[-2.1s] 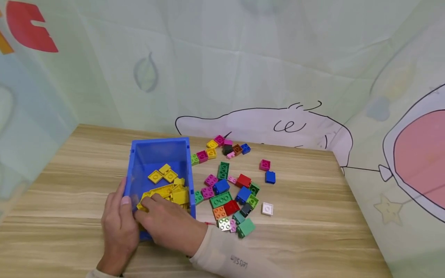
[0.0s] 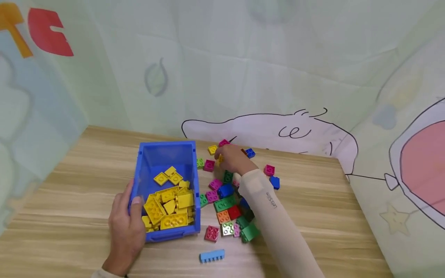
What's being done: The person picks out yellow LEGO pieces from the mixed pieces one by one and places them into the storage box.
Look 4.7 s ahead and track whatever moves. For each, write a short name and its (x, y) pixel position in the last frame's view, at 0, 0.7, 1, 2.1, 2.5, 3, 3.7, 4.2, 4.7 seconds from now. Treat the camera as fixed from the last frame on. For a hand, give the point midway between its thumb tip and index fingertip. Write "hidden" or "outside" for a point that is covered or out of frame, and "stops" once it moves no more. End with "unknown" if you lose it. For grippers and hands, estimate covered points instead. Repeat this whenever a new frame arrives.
small yellow square LEGO brick: (219, 160) (186, 184) (175, 202) (163, 207) (165, 203) (168, 201) stops
right hand: (209, 162) (176, 184) (164, 202) (152, 208) (156, 203) (197, 149) (199, 151) (202, 158) (196, 158)

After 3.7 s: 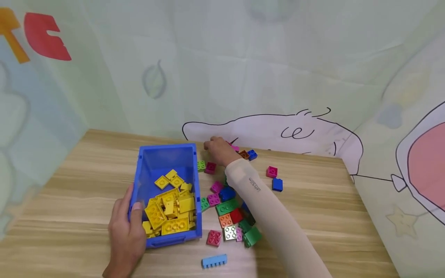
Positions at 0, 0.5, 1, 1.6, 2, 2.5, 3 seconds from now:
small yellow square LEGO brick: hidden hidden (210, 157) (187, 189) (180, 203) (181, 207) (183, 210)
right hand: (200, 153) (203, 160) (197, 161) (177, 191) (171, 203) (171, 215) unknown

